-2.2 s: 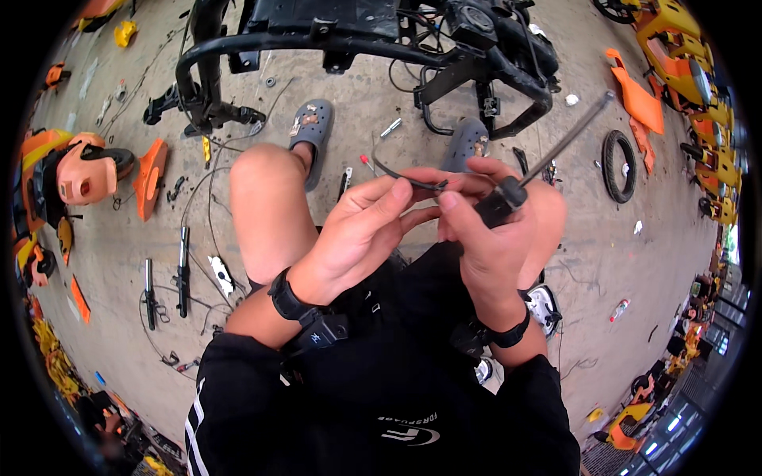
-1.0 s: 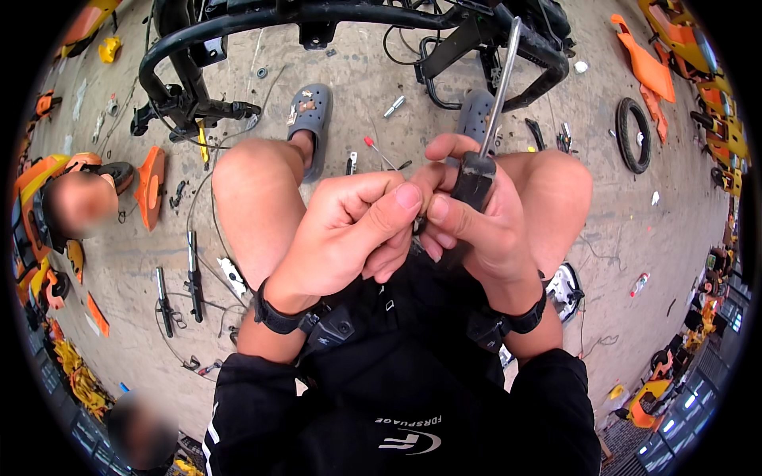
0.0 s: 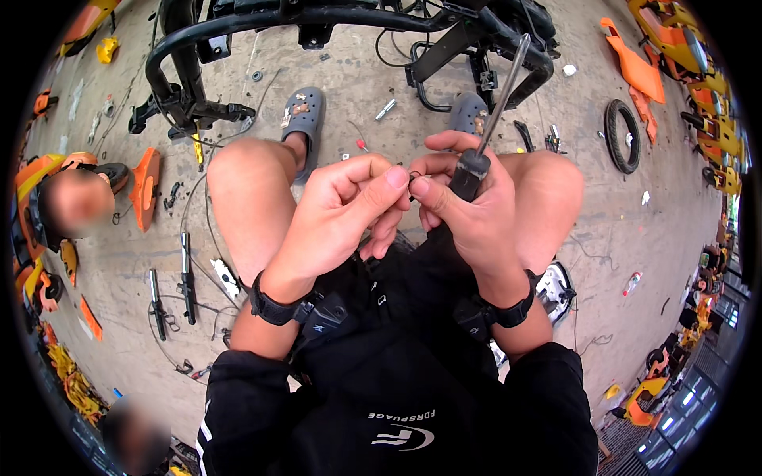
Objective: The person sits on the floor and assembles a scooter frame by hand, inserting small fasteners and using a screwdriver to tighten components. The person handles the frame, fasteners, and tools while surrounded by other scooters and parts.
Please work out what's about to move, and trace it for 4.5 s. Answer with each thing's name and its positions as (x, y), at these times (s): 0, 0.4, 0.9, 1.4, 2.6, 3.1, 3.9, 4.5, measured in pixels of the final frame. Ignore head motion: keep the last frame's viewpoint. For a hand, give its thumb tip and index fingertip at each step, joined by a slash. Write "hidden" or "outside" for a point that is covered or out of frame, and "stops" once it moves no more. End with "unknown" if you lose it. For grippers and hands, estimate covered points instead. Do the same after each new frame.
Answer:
thin black cable clip with screw: (413, 182) (406, 187) (410, 178) (408, 167) (433, 175) (425, 176) (430, 175) (444, 192)
left hand: (396, 168)/(401, 204) (392, 180)/(393, 178) (393, 181)/(402, 166) (407, 183)/(403, 153) (432, 183)/(453, 155) (418, 184)/(439, 149) (432, 185)/(438, 168) (443, 178)/(454, 172)
right hand: (415, 183)/(425, 142) (420, 175)/(429, 149) (425, 172)/(431, 148) (430, 163)/(444, 143) (593, 267)/(582, 252) (441, 188)/(438, 172) (436, 167)/(437, 158) (482, 164)/(481, 159)

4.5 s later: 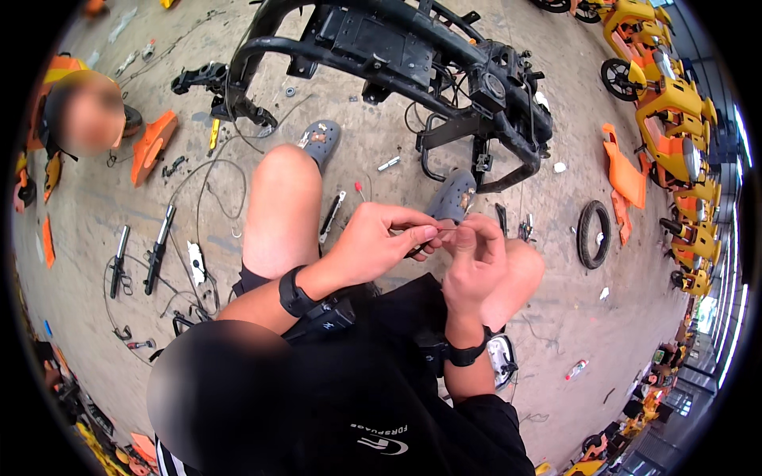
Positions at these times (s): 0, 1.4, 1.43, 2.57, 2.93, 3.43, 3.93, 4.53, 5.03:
thin black cable clip with screw: (429, 242) (429, 236) (426, 235) hidden hidden (430, 233) (428, 226) (439, 223) (432, 219)
left hand: (432, 231)/(440, 229) (426, 242)/(421, 235) (425, 243)/(415, 239) (444, 255)/(423, 274) (442, 249)/(420, 274) (424, 220)/(419, 250) (421, 214)/(423, 239) (422, 239)/(423, 241) (416, 232)/(418, 249)
right hand: (463, 227)/(463, 224) (439, 235)/(427, 252) (438, 235)/(427, 252) (436, 256)/(428, 286) (443, 263)/(433, 295) (438, 252)/(437, 239) (434, 233)/(438, 231) (475, 220)/(465, 195) (444, 225)/(454, 209)

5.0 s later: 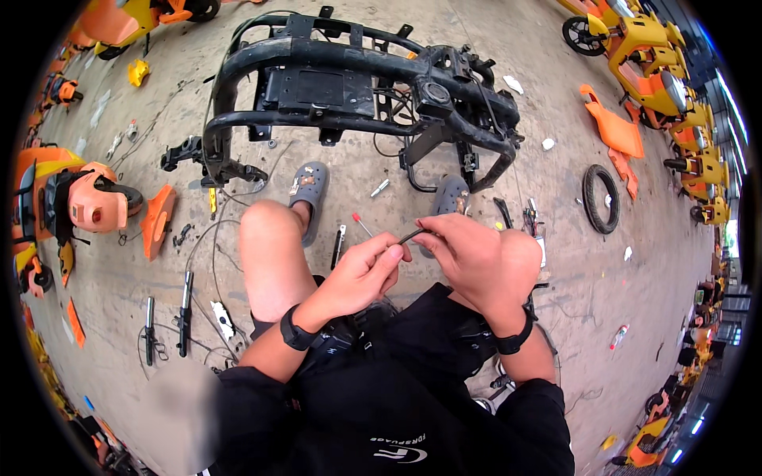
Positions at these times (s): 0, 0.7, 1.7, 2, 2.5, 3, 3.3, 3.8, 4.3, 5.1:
thin black cable clip with screw: (412, 234) (407, 242) (404, 245) (421, 226) (452, 209) (462, 170) (443, 185) (421, 170) (417, 177) (432, 168)
left hand: (399, 250)/(407, 264) (408, 235)/(398, 253) (399, 219)/(397, 245) (410, 224)/(417, 226) (448, 206)/(448, 207) (463, 173)/(465, 175) (448, 162)/(453, 167) (417, 165)/(422, 166) (421, 148)/(430, 151) (425, 143)/(439, 144)
right hand: (423, 237)/(429, 220) (415, 254)/(420, 248) (408, 251)/(419, 253) (424, 236)/(427, 235) (451, 225)/(451, 213) (471, 167)/(468, 167) (469, 161)/(466, 163) (429, 166)/(427, 162) (436, 150)/(432, 149) (438, 138)/(436, 138)

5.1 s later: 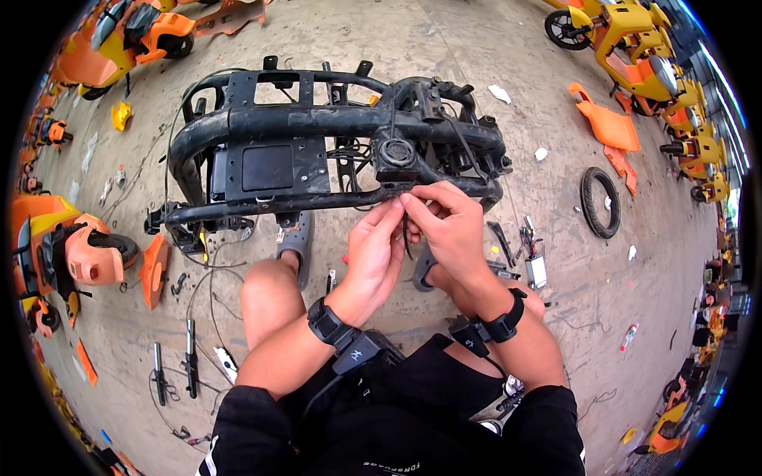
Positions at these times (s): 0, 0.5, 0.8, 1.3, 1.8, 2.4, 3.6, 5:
thin black cable clip with screw: (406, 231) (396, 243) (392, 243) (396, 244) (394, 240) (394, 199) (389, 195) (384, 221)
left hand: (396, 202)/(412, 202) (395, 216)/(404, 215) (383, 211)/(395, 209) (384, 217)/(397, 217) (383, 209)/(392, 208) (386, 201)/(391, 198) (381, 198)/(379, 189) (379, 185)/(381, 180)
right hand: (409, 199)/(407, 197) (404, 171)/(405, 173) (410, 181)/(406, 180) (400, 203)/(400, 203) (407, 194)/(404, 194) (401, 183)/(399, 187) (399, 178)/(400, 176) (391, 199)/(392, 189)

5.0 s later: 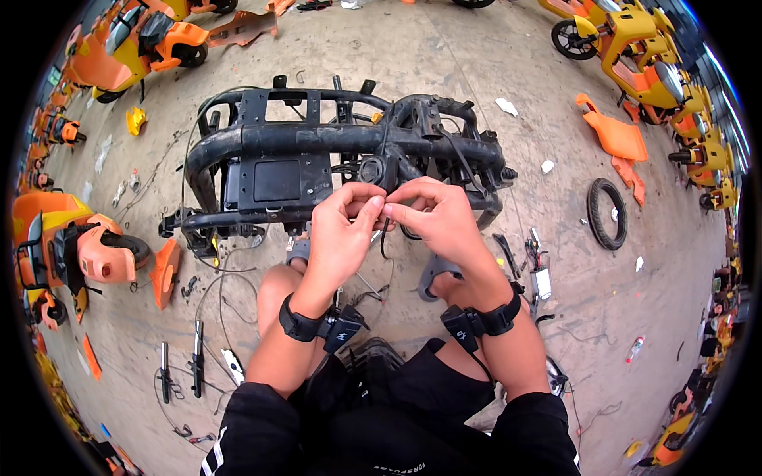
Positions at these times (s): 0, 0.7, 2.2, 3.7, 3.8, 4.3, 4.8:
thin black cable clip with screw: (385, 232) (395, 211) (391, 205) (387, 224) (384, 223) (386, 227) (390, 215)
left hand: (380, 198)/(382, 194) (394, 213)/(388, 203) (386, 204)/(386, 198) (383, 203)/(386, 199) (384, 203)/(386, 199) (382, 205)/(385, 199) (393, 219)/(382, 204)
right hand: (390, 212)/(393, 202) (404, 200)/(404, 196) (401, 208)/(404, 201) (414, 202)/(410, 191) (418, 204)/(414, 192) (408, 208)/(410, 201) (415, 199)/(417, 192)

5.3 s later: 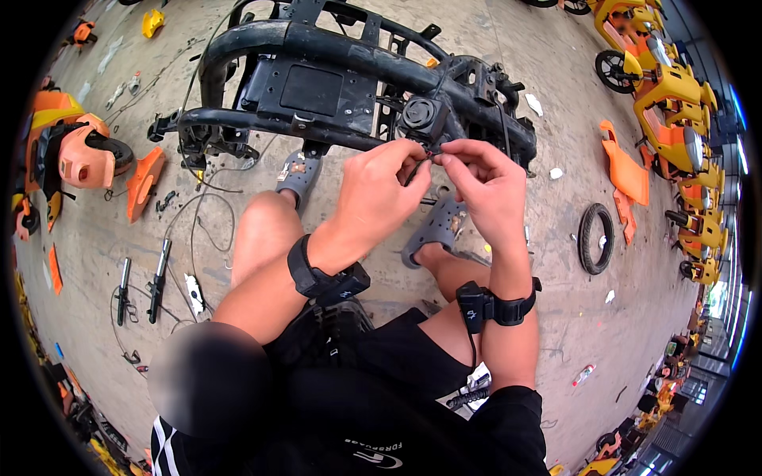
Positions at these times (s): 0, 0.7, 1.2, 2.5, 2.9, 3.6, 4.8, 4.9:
left hand: (424, 166)/(418, 156) (424, 169)/(420, 156) (427, 186)/(431, 160) (422, 178)/(424, 162) stops
right hand: (447, 161)/(444, 149) (437, 159)/(438, 149) (440, 160)/(440, 154) (541, 147)/(516, 172) (539, 142)/(521, 166) (543, 145)/(528, 172) (441, 161)/(441, 148) (441, 160)/(440, 149)

